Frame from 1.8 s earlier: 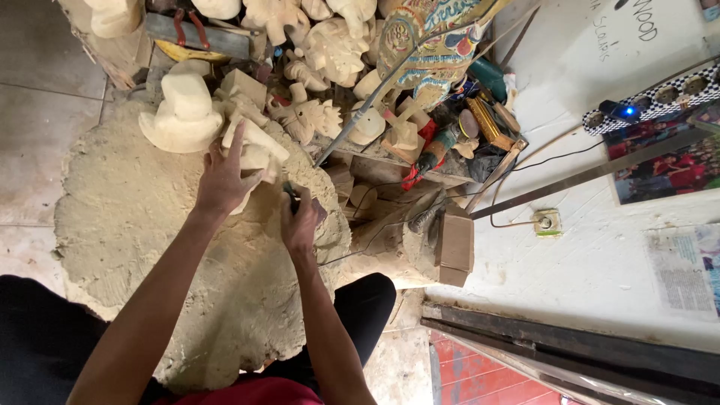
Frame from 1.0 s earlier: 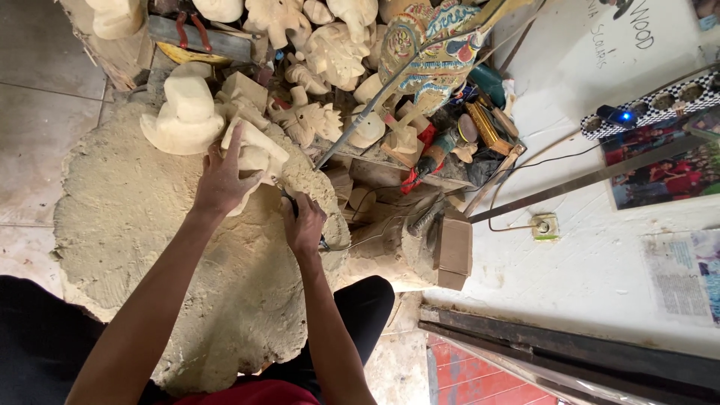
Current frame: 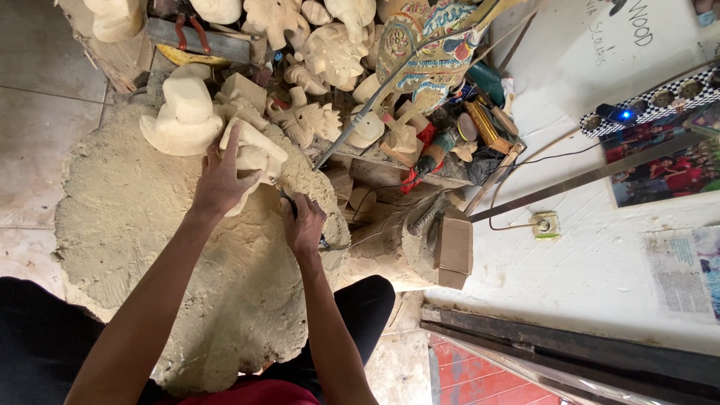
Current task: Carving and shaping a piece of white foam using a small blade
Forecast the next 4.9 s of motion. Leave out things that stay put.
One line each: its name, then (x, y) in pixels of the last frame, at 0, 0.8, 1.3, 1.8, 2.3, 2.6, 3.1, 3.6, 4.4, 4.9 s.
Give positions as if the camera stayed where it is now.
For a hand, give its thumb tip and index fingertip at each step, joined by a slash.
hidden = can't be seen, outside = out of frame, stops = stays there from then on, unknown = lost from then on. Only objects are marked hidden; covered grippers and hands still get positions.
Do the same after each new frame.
left hand: (260, 175)/(236, 126) (262, 176)/(237, 125) (263, 178)/(241, 126) (266, 181)/(252, 130) (266, 180)/(250, 129) (267, 179)/(250, 128) (264, 177)/(247, 127) (263, 175)/(241, 125) (263, 187)/(246, 126) (265, 192)/(243, 132)

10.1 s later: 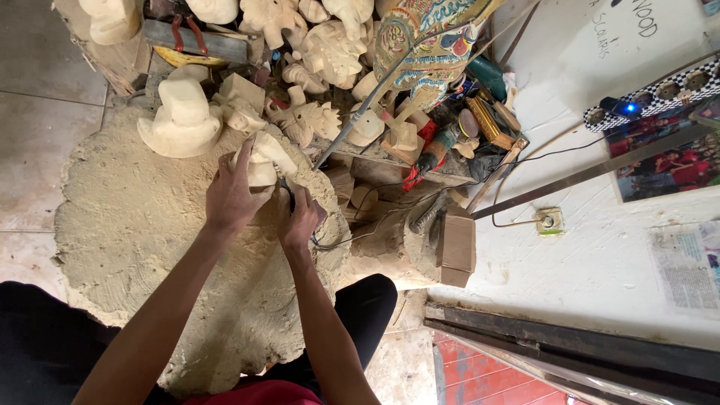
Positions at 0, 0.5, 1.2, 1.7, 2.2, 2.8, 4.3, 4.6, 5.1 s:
right hand: (280, 189)/(286, 187) (281, 191)/(285, 190) (283, 189)/(288, 190) (284, 190)/(288, 190) (284, 192)/(289, 192) (279, 194)/(282, 191) (273, 200)/(274, 193) (273, 200)/(277, 193) (265, 198)/(273, 197)

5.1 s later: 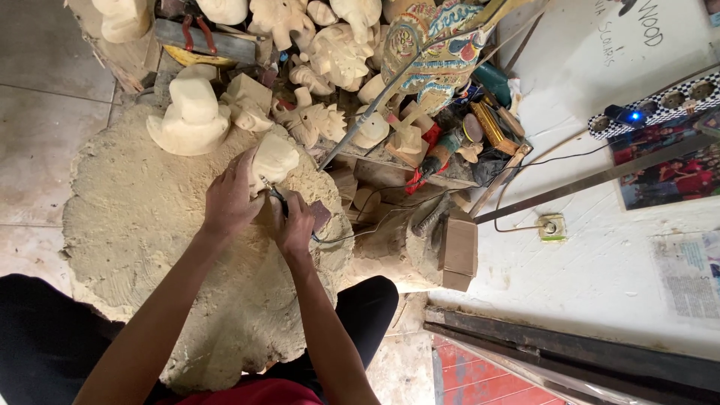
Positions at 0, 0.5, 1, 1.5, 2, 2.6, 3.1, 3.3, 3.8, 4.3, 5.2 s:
small corded rotary carving tool: (283, 206) (285, 203) (284, 205) (294, 194) (301, 189) (300, 192) (304, 190) (303, 191) (308, 194) (309, 195) (302, 203)
left hand: (263, 196)/(252, 149) (262, 192)/(250, 147) (264, 195)/(249, 147) (266, 191)/(247, 147) (267, 191)/(248, 148) (267, 189)/(248, 149) (268, 190)/(247, 149) (267, 192)/(247, 150) (267, 196)/(267, 147) (273, 196)/(266, 146) (270, 196)/(250, 158)
right hand: (270, 198)/(278, 197) (275, 196)/(281, 193) (273, 197)/(278, 193) (284, 183)/(283, 176) (284, 183)/(286, 176) (285, 185)/(288, 179) (289, 184)/(290, 179) (292, 183)/(294, 177) (289, 190)/(294, 183) (292, 186)/(296, 180) (287, 196)/(294, 191)

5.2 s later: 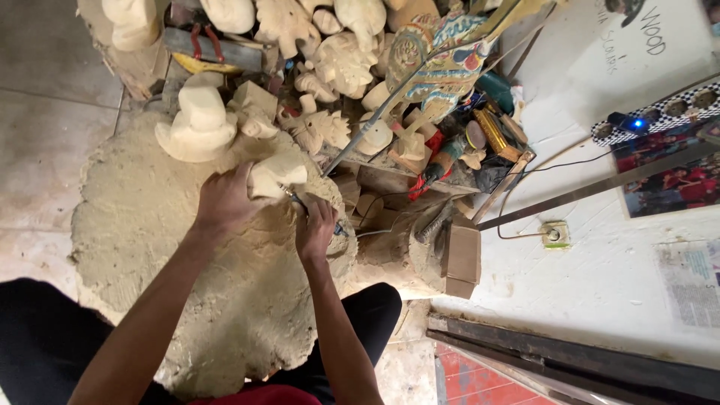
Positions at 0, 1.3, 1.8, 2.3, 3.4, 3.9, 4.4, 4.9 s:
small corded rotary carving tool: (306, 209) (290, 215) (295, 215) (287, 211) stops
left hand: (275, 202)/(255, 165) (263, 199)/(249, 161) (267, 193)/(241, 156) stops
right hand: (292, 202)/(298, 197) (279, 206)/(282, 201) (287, 208)/(289, 203) (276, 201)/(280, 195) (281, 201)/(285, 197) (277, 201)/(281, 199) stops

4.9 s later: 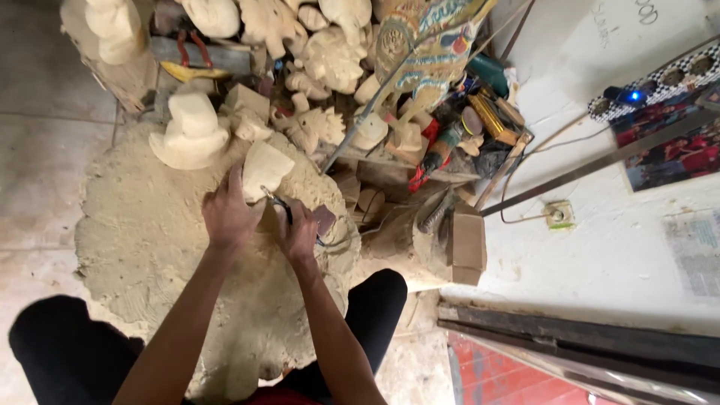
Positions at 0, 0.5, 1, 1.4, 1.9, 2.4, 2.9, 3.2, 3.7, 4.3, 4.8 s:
right hand: (275, 206)/(281, 205) (278, 208)/(282, 205) (274, 209)/(280, 208) (274, 207)/(279, 203) (277, 207)/(280, 202) (276, 206)/(277, 201) (282, 202)/(284, 196) (284, 201)/(286, 193) (283, 200)/(286, 193) (287, 197)/(289, 192) (282, 205)/(285, 197)

